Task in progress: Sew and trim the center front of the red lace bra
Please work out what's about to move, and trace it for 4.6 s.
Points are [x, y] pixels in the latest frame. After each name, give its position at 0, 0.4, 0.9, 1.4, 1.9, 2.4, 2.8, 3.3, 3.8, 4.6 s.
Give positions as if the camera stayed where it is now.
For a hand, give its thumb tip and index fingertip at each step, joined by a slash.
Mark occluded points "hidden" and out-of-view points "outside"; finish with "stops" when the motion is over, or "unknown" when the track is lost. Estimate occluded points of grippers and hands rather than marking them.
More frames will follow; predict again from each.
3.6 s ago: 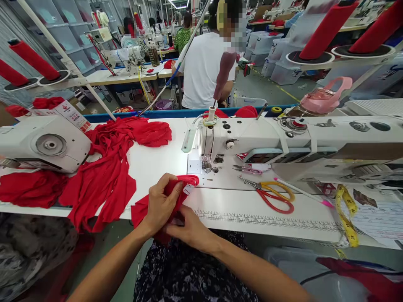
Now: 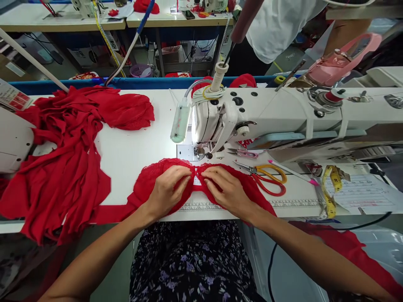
left hand: [188, 178]/[194, 174] [191, 186]/[197, 175] [190, 186]/[196, 174] [193, 171]/[195, 161] [192, 169]/[192, 172] [205, 190]/[201, 177] [206, 210]/[204, 185] [205, 200]/[204, 184] [191, 190]/[193, 168] [190, 194]/[197, 178]
right hand: [210, 181]/[200, 176] [204, 179]/[199, 171] [203, 164]/[200, 163] [200, 166]/[199, 168] [201, 169]/[197, 170] [200, 167]/[199, 171] [202, 165]/[199, 170] [207, 171]/[199, 165] [201, 190]/[201, 164] [201, 194]/[200, 162]

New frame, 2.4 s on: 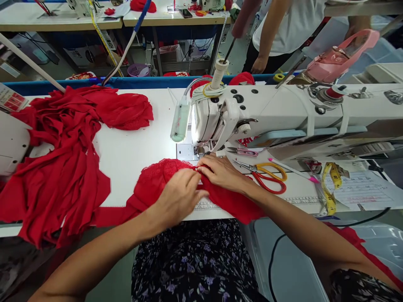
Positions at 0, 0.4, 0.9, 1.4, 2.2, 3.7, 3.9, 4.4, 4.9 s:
left hand: [206, 189]/[202, 177] [207, 210]/[205, 185] [206, 200]/[205, 184] [192, 190]/[193, 168] [191, 194]/[197, 177] [182, 203]/[195, 190] [183, 207]/[195, 190] [183, 210]/[195, 190] [183, 217]/[193, 193]
right hand: [201, 167]/[200, 171] [202, 165]/[200, 170] [207, 171]/[199, 164] [202, 190]/[201, 163] [202, 194]/[201, 161] [204, 197]/[200, 164] [204, 197]/[199, 164] [204, 197]/[200, 164] [203, 202]/[198, 168]

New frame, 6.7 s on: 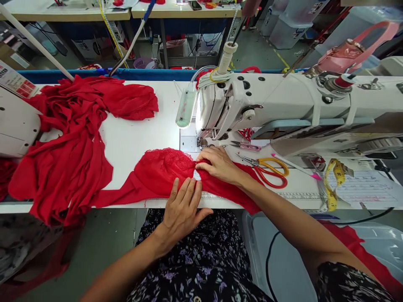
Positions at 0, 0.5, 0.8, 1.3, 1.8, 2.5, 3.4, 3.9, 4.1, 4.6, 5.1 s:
left hand: [211, 208]/[204, 184] [211, 206]/[206, 184] [206, 205]/[206, 184] [189, 184]/[190, 165] stops
right hand: [195, 164]/[198, 165] [196, 160]/[200, 163] [203, 162]/[197, 160] [200, 191]/[198, 161] [201, 191]/[198, 159] unknown

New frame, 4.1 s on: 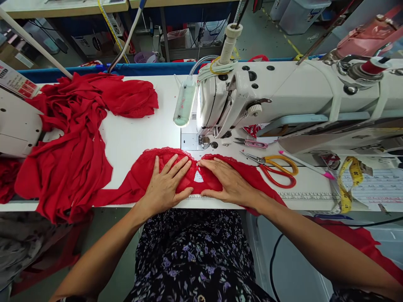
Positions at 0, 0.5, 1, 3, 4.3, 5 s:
right hand: [202, 195]/[198, 161] [202, 195]/[198, 161] [202, 195]/[198, 162] [244, 217]/[252, 195] [204, 187]/[197, 182] [202, 185]/[195, 180]

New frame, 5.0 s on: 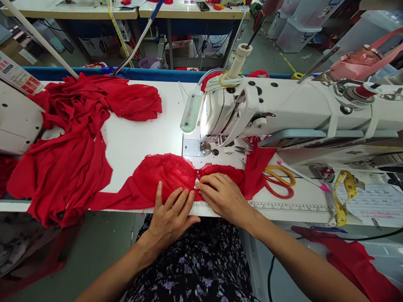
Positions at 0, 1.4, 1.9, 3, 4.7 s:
red lace bra: [196, 183] [198, 194] [195, 202] [192, 196] [188, 193]
scissors with red and yellow handles: [276, 180] [276, 180] [276, 180] hidden [284, 217]
left hand: [200, 216]/[196, 195] [183, 178]/[189, 180] [181, 194]/[188, 200] [184, 191]/[178, 193] [181, 188]/[178, 190]
right hand: [202, 193]/[196, 188] [208, 210]/[198, 210] [200, 194]/[193, 179] [273, 166]/[266, 161] [258, 223]/[259, 212]

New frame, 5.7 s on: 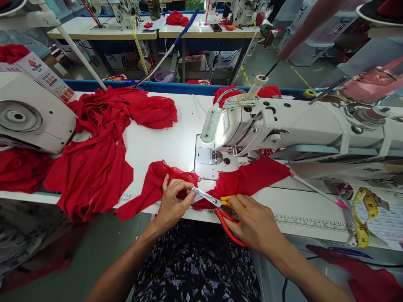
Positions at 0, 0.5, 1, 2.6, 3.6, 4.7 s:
red lace bra: [200, 200] [200, 200] [201, 199] [199, 195] [208, 192] [209, 191]
scissors with red and yellow handles: [225, 211] [225, 212] [226, 215] [318, 204] [325, 210] [325, 210]
left hand: [193, 191]/[193, 194] [193, 191]/[192, 195] [193, 191]/[192, 191] [183, 192]/[192, 187] [205, 209]/[209, 201] [201, 189]/[200, 193]
right hand: [221, 208]/[230, 208] [214, 212]/[229, 215] [214, 221]/[234, 219] [305, 212]/[299, 199] [215, 203]/[211, 199] [219, 202]/[208, 201]

